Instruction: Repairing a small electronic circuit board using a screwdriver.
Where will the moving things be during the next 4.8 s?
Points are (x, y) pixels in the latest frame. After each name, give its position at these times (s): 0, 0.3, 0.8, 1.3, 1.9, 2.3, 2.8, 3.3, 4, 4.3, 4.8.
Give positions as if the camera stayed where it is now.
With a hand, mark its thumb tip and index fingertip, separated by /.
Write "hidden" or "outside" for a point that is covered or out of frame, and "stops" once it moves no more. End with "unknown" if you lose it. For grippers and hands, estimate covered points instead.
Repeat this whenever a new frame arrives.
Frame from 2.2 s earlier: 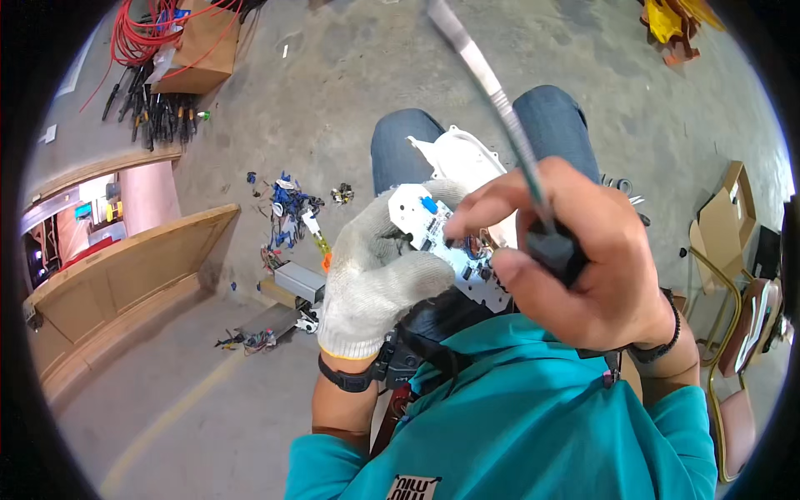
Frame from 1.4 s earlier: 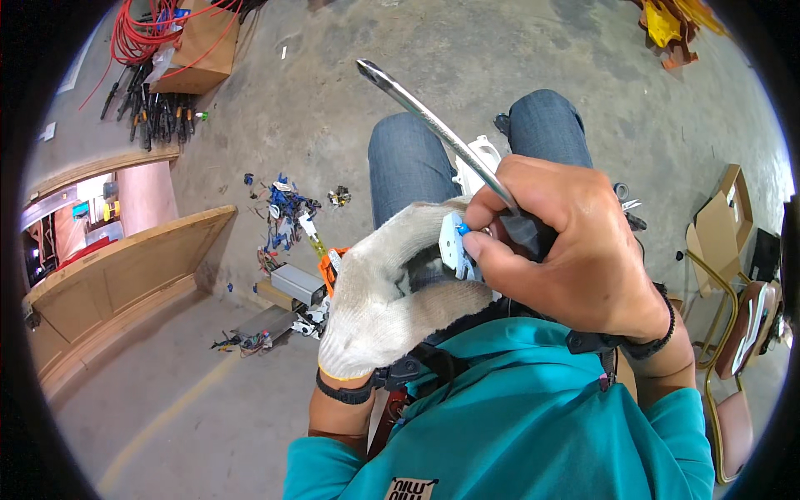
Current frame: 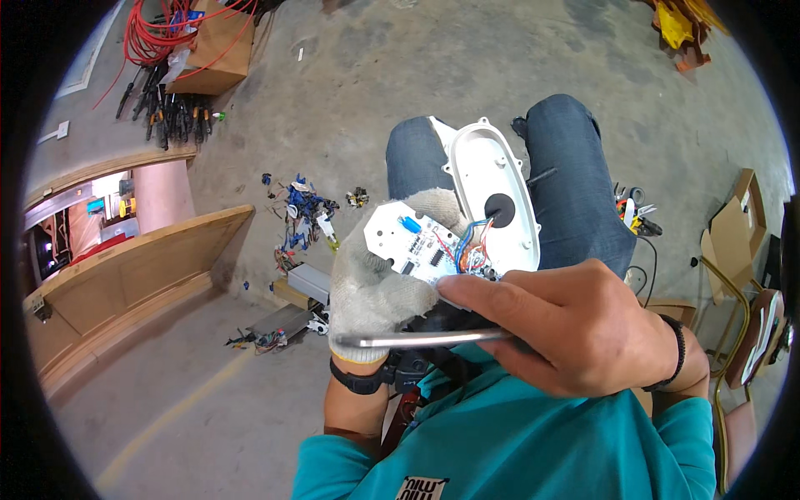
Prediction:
black-handled Phillips screwdriver: (490, 334) (488, 338) (494, 336) (498, 306) (486, 360) (489, 357) (492, 355) (488, 359) (490, 353) stops
white circuit board: (431, 254) (430, 255) (429, 249) (439, 241) (449, 250) (454, 256) (458, 255) (459, 256) (449, 261) stops
white oval plastic housing: (492, 200) (497, 198) (495, 194) (483, 178) (496, 186) (502, 182) (506, 189) (509, 192) stops
left hand: (442, 274)/(429, 200) (432, 286)/(435, 206) (418, 274)/(431, 199) (447, 272)/(426, 178) (469, 281)/(444, 196) (484, 287)/(455, 206) (485, 293)/(456, 209) (489, 299)/(462, 213) (491, 307)/(464, 218) (495, 311)/(467, 220) (502, 313)/(470, 222)
right hand: (502, 341)/(464, 289) (504, 335)/(461, 291) (507, 324)/(470, 280) (512, 295)/(489, 269) (497, 327)/(464, 283) (502, 328)/(458, 282) (502, 325)/(457, 276) (491, 324)/(457, 281) (493, 320)/(465, 271) (497, 316)/(467, 258) (498, 317)/(471, 269)

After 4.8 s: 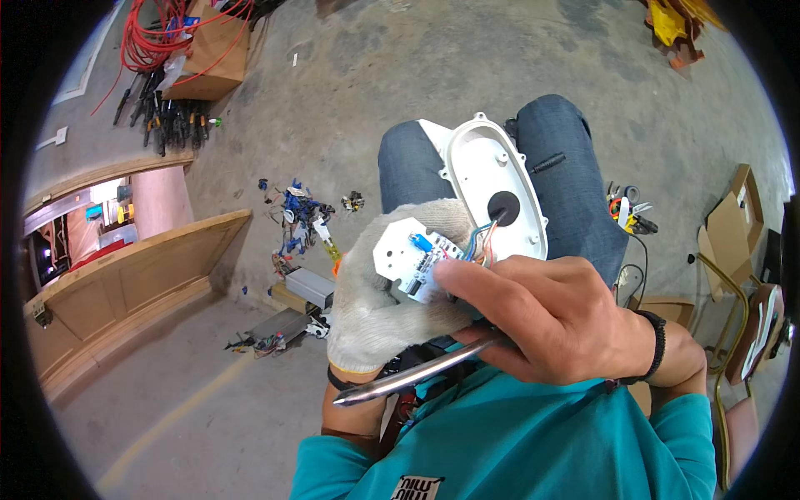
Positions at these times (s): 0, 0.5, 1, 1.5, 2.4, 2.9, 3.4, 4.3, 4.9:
black-handled Phillips screwdriver: (478, 345) (499, 347) (521, 349) (542, 351) (540, 344) (557, 330) (528, 353) (461, 398) (506, 222)
white circuit board: (432, 264) (258, 276) hidden hidden hidden hidden (254, 342) (384, 257) (416, 258)
white oval plastic housing: (496, 195) (346, 211) (306, 273) (312, 295) (342, 273) (338, 238) (358, 236) (499, 186) (491, 151)
left hand: (487, 309)/(457, 221) (466, 276)/(414, 209) (453, 267)/(399, 210) (450, 268)/(393, 211) (460, 262)/(403, 204) (474, 246)/(418, 192) (438, 264)/(373, 198) (334, 324)/(388, 182) (453, 326)/(405, 187)
right hand: (484, 313)/(453, 265) (427, 398)/(385, 344) outside/(389, 499) outside outside outside/(427, 463) (442, 471)/(444, 444) (502, 355)/(447, 304) (493, 270)/(485, 241)

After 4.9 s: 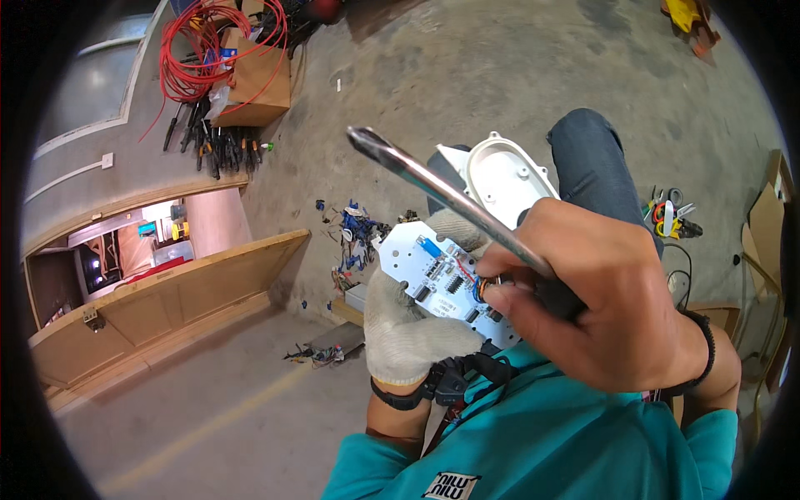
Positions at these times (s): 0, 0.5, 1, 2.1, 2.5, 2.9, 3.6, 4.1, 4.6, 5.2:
black-handled Phillips screwdriver: (522, 252) (539, 316) (511, 388) (611, 175) (615, 181) (607, 184) (611, 183) (621, 183) stops
white circuit board: (450, 284) (445, 279) (447, 282) (532, 221) (525, 237) (518, 239) (519, 244) (515, 246) (518, 248) (519, 252)
white oval plastic housing: (512, 187) (512, 198) (521, 209) (508, 193) (503, 192) (502, 190) (494, 199) (496, 198) (503, 198) (506, 200)
left hand: (480, 340)/(444, 220) (480, 334)/(445, 210) (483, 319)/(451, 219) (499, 281)/(437, 194) (509, 284)/(473, 212) (510, 275)/(478, 215) (506, 285)/(477, 221) (511, 283)/(467, 221) (509, 296)/(466, 227) (518, 289)/(470, 226)
right hand: (514, 293)/(502, 271) (517, 292)/(495, 264) (530, 322)/(478, 298) (568, 202)/(567, 205) (571, 215)/(568, 212) (563, 219)/(570, 195) (565, 215)/(570, 204) (581, 214)/(573, 200) (584, 216)/(574, 206) (572, 205)/(580, 216)

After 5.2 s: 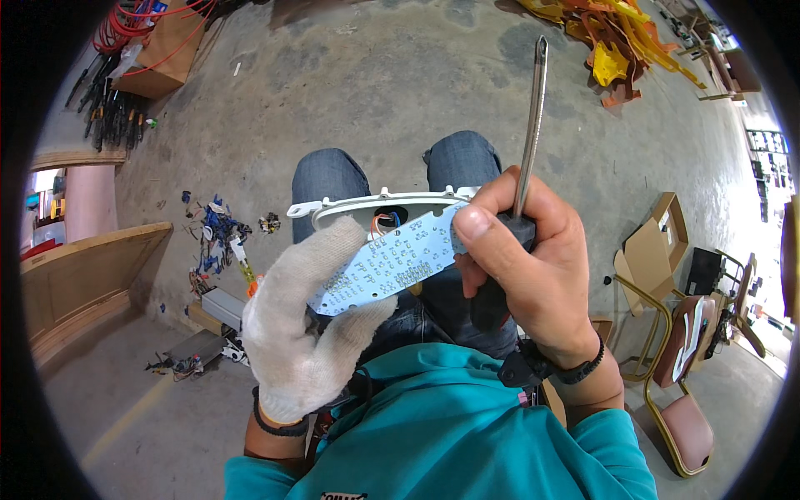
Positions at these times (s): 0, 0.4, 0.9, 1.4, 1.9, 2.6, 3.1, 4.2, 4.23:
black-handled Phillips screwdriver: (519, 201) (520, 196) (521, 197) (518, 195) (467, 192) (353, 370) (358, 372) (360, 386) (358, 385)
white circuit board: (395, 260) (400, 261) (400, 270) (404, 252) (390, 246) (337, 279) (345, 288) stops
white oval plastic housing: (388, 204) (389, 209) (391, 213) (387, 203) (418, 184) (389, 199) (395, 200) (388, 191) (389, 192)
left hand: (391, 299)/(344, 228) (390, 298)/(349, 229) (398, 305)/(355, 235) (377, 296)/(349, 220) (385, 280)/(380, 214) (267, 254)/(339, 225) (298, 263)/(344, 234) (357, 293)/(353, 229) (360, 292)/(350, 230)
right hand: (459, 216)/(465, 227) (458, 227)/(451, 209) (459, 214)/(451, 214) (457, 226)/(453, 208) (418, 209)/(426, 204) (374, 384)/(318, 285) (387, 374)/(329, 293) (402, 377)/(333, 317) (400, 377)/(332, 317)

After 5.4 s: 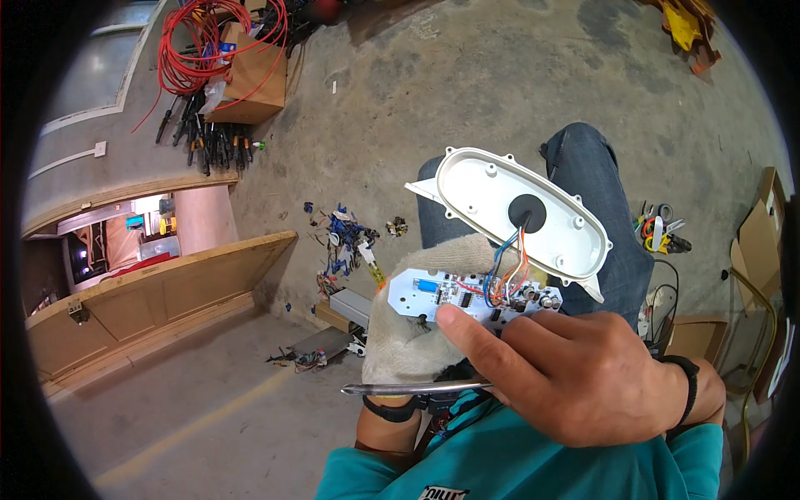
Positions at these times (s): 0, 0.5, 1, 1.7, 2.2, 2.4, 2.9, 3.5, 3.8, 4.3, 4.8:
black-handled Phillips screwdriver: (475, 384) (482, 377) (485, 395) (500, 375) (506, 352) (488, 367) (496, 383) (528, 363) (530, 367) (549, 376) (551, 357)
white circuit board: (472, 299) (478, 296) (473, 299) (466, 298) (464, 298) (472, 298) (472, 301) (462, 294) (450, 290) (434, 293) (444, 287)
white oval plastic housing: (521, 212) (518, 211) (516, 213) (514, 212) (512, 213) (518, 213) (521, 215) (520, 224) (512, 227) (503, 227) (512, 228)
left hand: (415, 272)/(470, 242) (442, 288)/(472, 240) (489, 311)/(469, 241) (476, 305)/(459, 238) (428, 281)/(467, 243) (387, 280)/(465, 235) (433, 279)/(479, 241) (477, 310)/(466, 238) (444, 303)/(433, 231) (434, 315)/(410, 228) (459, 310)/(411, 244)
right hand: (507, 367)/(459, 306) (513, 370)/(470, 296) (520, 374)/(470, 310) (526, 361)/(476, 295) (530, 357)/(481, 284) (524, 358)/(472, 302) (524, 358)/(481, 315) (539, 356)/(503, 322) (550, 356)/(506, 319) (566, 359)/(521, 324) (563, 357)/(522, 312)

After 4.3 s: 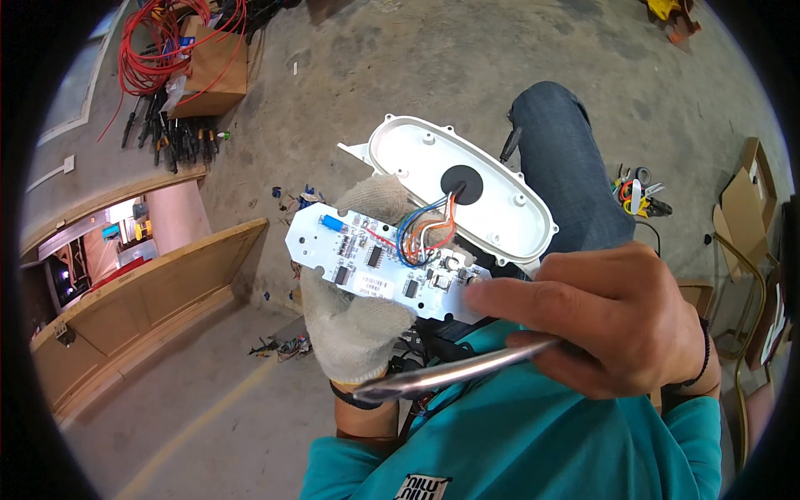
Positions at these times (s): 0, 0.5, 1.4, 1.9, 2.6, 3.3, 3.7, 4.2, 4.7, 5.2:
black-handled Phillips screwdriver: (525, 352) (526, 330) (485, 365) (479, 359) (518, 251) (508, 237) (504, 232) (511, 220) (519, 213) (522, 206)
white circuit board: (388, 265) (403, 259) (430, 276) (439, 275) (447, 275) (458, 272) (464, 273) (468, 274) (468, 275) (477, 276)
white oval plastic housing: (460, 186) (474, 189) (489, 184) (492, 179) (492, 177) (484, 184) (502, 167) (499, 172) (491, 174) (490, 176)
left hand: (386, 290)/(359, 197) (419, 282)/(365, 215) (454, 309)/(427, 207) (445, 305)/(434, 210) (489, 328)/(443, 205) (499, 327)/(459, 216) (501, 325)/(466, 218) (502, 327)/(466, 215) (498, 323)/(453, 214) (504, 328)/(469, 210)
right hand: (545, 332)/(486, 294) (541, 329)/(486, 281) (512, 324)/(460, 287) (517, 331)/(453, 286) (514, 287)/(499, 251) (521, 278)/(517, 250) (517, 263)/(526, 249) (515, 255)/(520, 240) (510, 269)/(517, 247) (504, 273)/(519, 253)

